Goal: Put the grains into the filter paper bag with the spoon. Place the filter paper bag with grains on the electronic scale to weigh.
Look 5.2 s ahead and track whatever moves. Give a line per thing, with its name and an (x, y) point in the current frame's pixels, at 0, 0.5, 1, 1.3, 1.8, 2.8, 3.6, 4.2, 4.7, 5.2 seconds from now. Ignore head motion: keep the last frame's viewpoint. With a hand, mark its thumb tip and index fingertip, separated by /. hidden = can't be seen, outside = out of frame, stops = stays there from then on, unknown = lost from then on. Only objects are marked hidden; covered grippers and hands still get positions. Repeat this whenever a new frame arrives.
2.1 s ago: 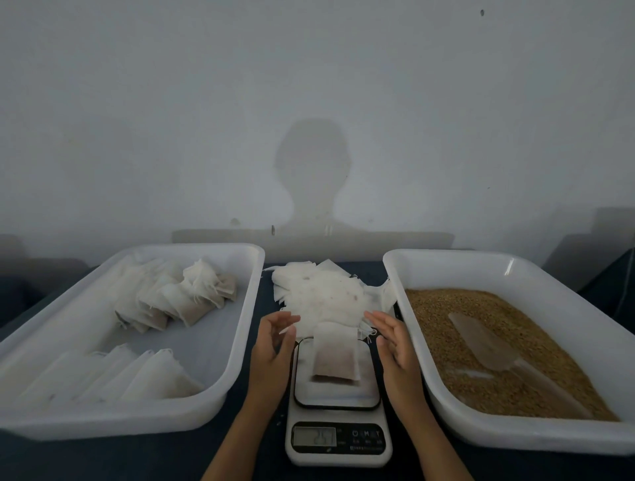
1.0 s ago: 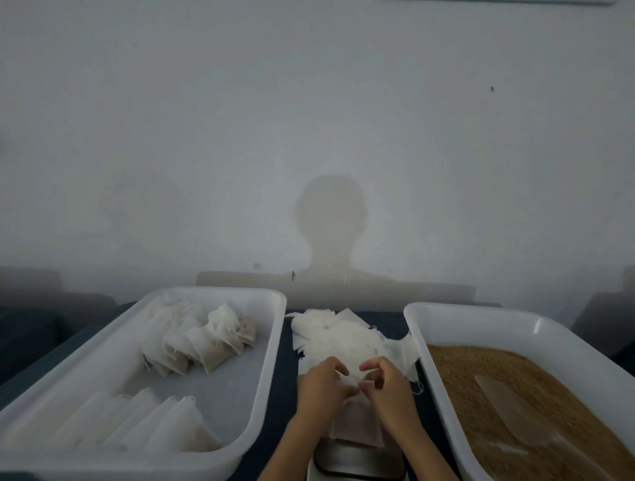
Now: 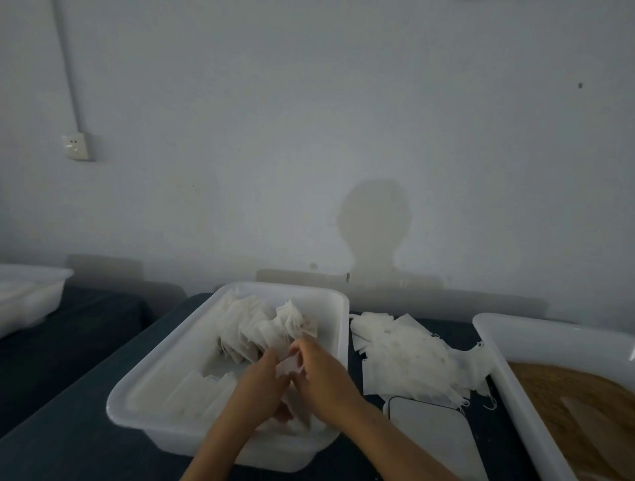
white filter paper bag: (294, 395) (283, 413) stops
white filter paper bag: hidden hidden hidden hidden hidden hidden (501, 340) (617, 447) (622, 453) (609, 446)
clear plastic scoop: (607, 441) (607, 441) (607, 441) (607, 441) (607, 441) (607, 441) (607, 441) (607, 441) (607, 441) outside
left hand: (285, 370)/(285, 367) (287, 412)/(275, 407) (336, 328)/(335, 334) (423, 341)/(423, 346) (408, 365)/(412, 375) (408, 372)/(407, 370) (520, 356)/(502, 352) (586, 424)/(579, 388) (584, 434)/(587, 427) (593, 423)/(578, 418)
right hand: (287, 363)/(287, 349) (292, 420)/(304, 410) (372, 339)/(349, 346) (443, 337)/(429, 341) (412, 374)/(428, 339) (426, 358)/(435, 337) (499, 344)/(506, 359) (613, 431)/(603, 441) outside outside

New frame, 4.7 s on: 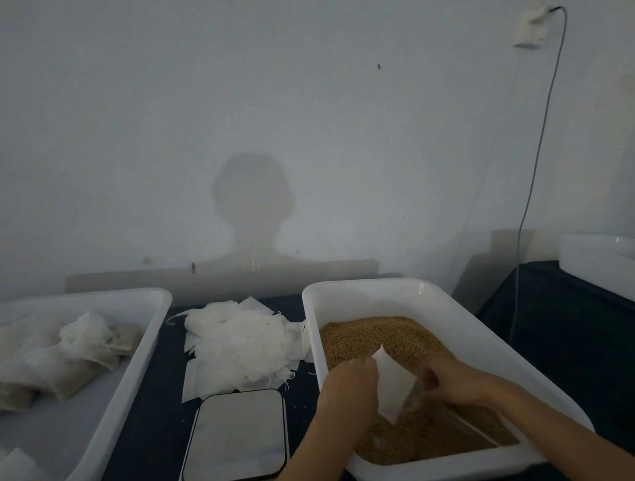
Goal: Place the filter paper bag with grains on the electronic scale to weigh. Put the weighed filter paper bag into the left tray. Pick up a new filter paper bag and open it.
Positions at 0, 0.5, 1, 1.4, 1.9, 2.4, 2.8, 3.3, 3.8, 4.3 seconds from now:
white filter paper bag: (391, 385) (383, 382) (385, 398) (382, 386) (371, 386) (374, 379) (374, 382) (376, 386) (369, 395) (381, 381)
clear plastic scoop: (437, 405) (427, 360) (423, 365) (421, 352) (430, 365) (423, 373) (422, 367) (424, 361) (431, 362) (432, 328)
left hand: (366, 378)/(371, 370) (372, 367)/(366, 364) (363, 386)/(368, 360) (354, 372)/(366, 343) (355, 353)/(354, 330) (367, 351)/(365, 357) (372, 353)/(368, 360) (366, 349)/(365, 359) (361, 338)/(359, 347) (368, 335)/(369, 349)
right hand: (411, 405)/(422, 390) (438, 363)/(456, 370) (437, 361)/(447, 370) (434, 357)/(443, 366) (461, 377)/(469, 382) (447, 366)/(462, 378) (442, 352)/(452, 359) (444, 349)/(454, 353) (460, 352)/(473, 363) (459, 358)/(459, 365)

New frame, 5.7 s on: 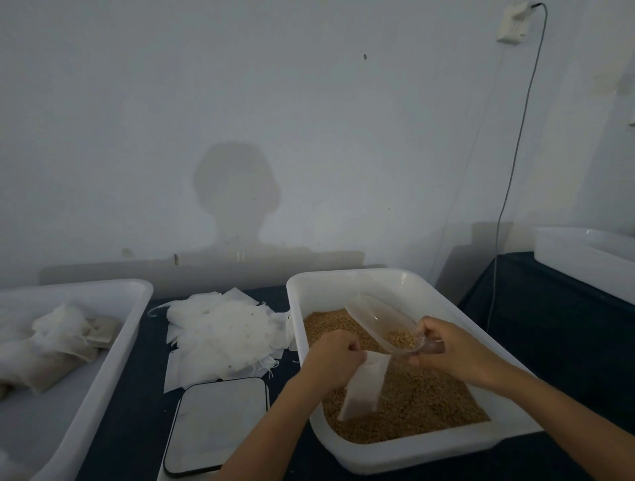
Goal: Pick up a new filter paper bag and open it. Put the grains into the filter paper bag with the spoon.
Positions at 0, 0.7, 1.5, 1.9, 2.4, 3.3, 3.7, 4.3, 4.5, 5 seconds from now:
white filter paper bag: (364, 385) (356, 378) (355, 344) (291, 326) (231, 361) (218, 392) (221, 395) stops
clear plastic scoop: (389, 327) (401, 346) (417, 324) (384, 363) (351, 377) stops
left hand: (363, 348)/(354, 360) (354, 342)/(348, 358) (331, 310)/(336, 323) (268, 288)/(276, 302) (217, 316)/(216, 337) (208, 388)/(193, 399) (194, 388)/(183, 360) (184, 389)/(173, 367) (185, 390)/(175, 369) (216, 382)/(198, 357)
right hand: (408, 362)/(412, 347) (431, 341)/(430, 333) (432, 343)/(444, 351) (399, 370)/(411, 377) (353, 329)/(345, 322) (224, 382)/(240, 394) (244, 383)/(245, 367) (261, 375)/(257, 361) (261, 377)/(255, 363) (249, 386)/(244, 368)

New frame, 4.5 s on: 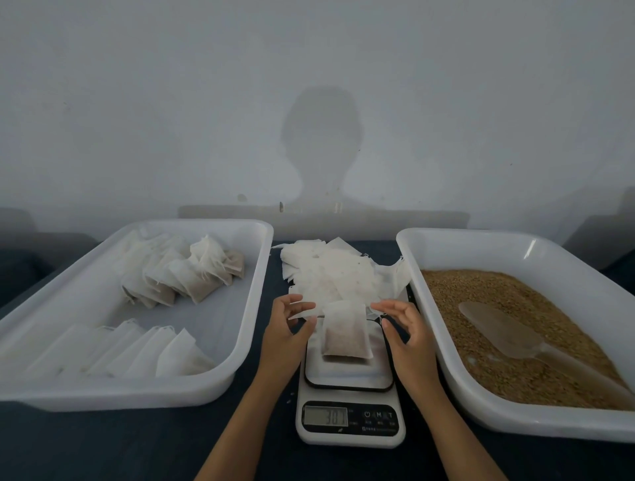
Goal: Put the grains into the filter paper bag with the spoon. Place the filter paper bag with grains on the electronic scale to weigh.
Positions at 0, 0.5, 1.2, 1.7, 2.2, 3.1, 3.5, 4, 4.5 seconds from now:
white filter paper bag: (346, 330) (347, 330) (411, 281) (518, 338) (536, 343) (531, 290) (392, 294) (353, 326) (353, 327)
left hand: (313, 319)/(305, 300) (339, 317)/(321, 294) (398, 270)/(385, 242) (451, 322)/(452, 299) (454, 327)/(456, 306) (453, 304)/(455, 289) (367, 284)/(380, 291) (336, 320)/(340, 328) (321, 322)/(311, 296)
right hand: (381, 320)/(377, 306) (369, 326)/(366, 309) (411, 307)/(402, 291) (530, 354)/(537, 351) (550, 351)/(551, 345) (518, 323)/(499, 297) (400, 292)/(383, 287) (365, 322)/(356, 322) (370, 316)/(373, 295)

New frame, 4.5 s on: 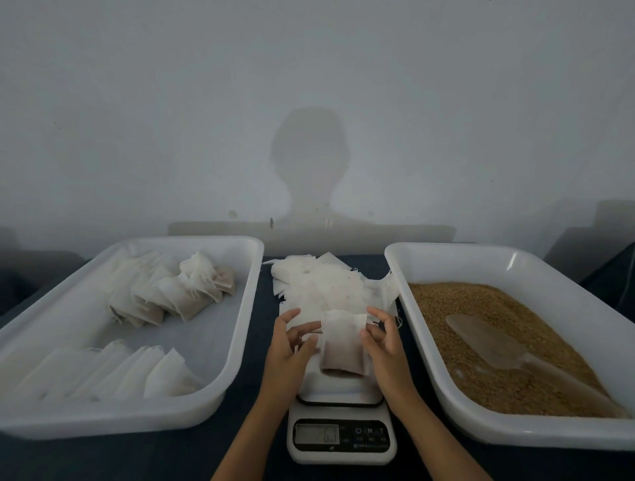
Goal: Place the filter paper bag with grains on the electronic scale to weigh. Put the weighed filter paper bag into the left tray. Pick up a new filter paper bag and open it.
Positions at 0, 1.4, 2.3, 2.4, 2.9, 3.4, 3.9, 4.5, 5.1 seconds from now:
white filter paper bag: (343, 343) (344, 343) (195, 359) (203, 362) (205, 370) stops
white filter paper bag: hidden hidden hidden hidden hidden hidden hidden (336, 283) (391, 296)
left hand: (312, 338)/(302, 312) (307, 338)/(304, 318) (197, 335)/(188, 330) (200, 353)/(192, 343) (204, 377)/(205, 345) (263, 280)/(258, 281) (311, 308)/(307, 310) (353, 323)/(333, 305) (390, 305)/(386, 313)
right hand: (360, 332)/(363, 311) (350, 318)/(355, 302) (186, 318)/(174, 317) (190, 325)/(178, 326) (201, 337)/(195, 339) (346, 291)/(339, 285) (329, 316)/(354, 292) (332, 277)/(339, 282) (381, 274)/(387, 303)

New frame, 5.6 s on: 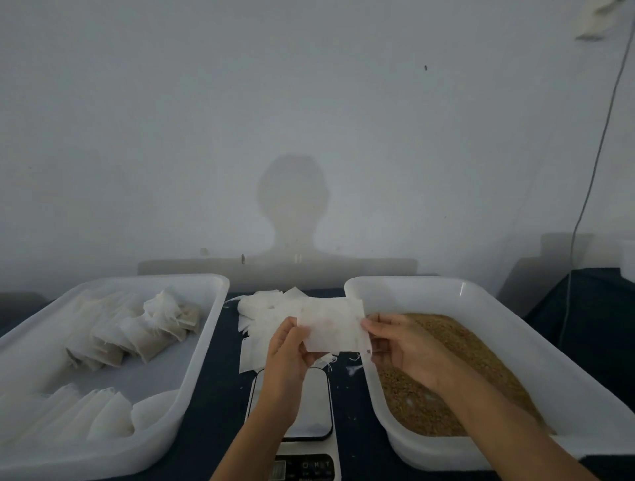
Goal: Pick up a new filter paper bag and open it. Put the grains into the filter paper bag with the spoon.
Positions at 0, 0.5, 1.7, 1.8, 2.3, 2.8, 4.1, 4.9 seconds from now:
white filter paper bag: (331, 325) (421, 345) (432, 356) (435, 353) (424, 357) (418, 361) stops
clear plastic scoop: (442, 375) (442, 375) (442, 375) (442, 375) (442, 375) (452, 362) (473, 361) (470, 356)
left hand: (308, 328)/(313, 326) (431, 333)/(421, 335) (419, 342)/(417, 342) (420, 343)/(426, 348) (412, 348)/(416, 355) (407, 359)/(408, 340) (409, 342)/(409, 348) (413, 339)/(413, 353)
right hand: (358, 327)/(355, 333) (423, 319)/(415, 330) (439, 347)/(439, 341) (439, 351)/(439, 346) (446, 358)/(451, 360) (473, 356)/(477, 355) (510, 372)/(519, 368) (503, 353)/(504, 340)

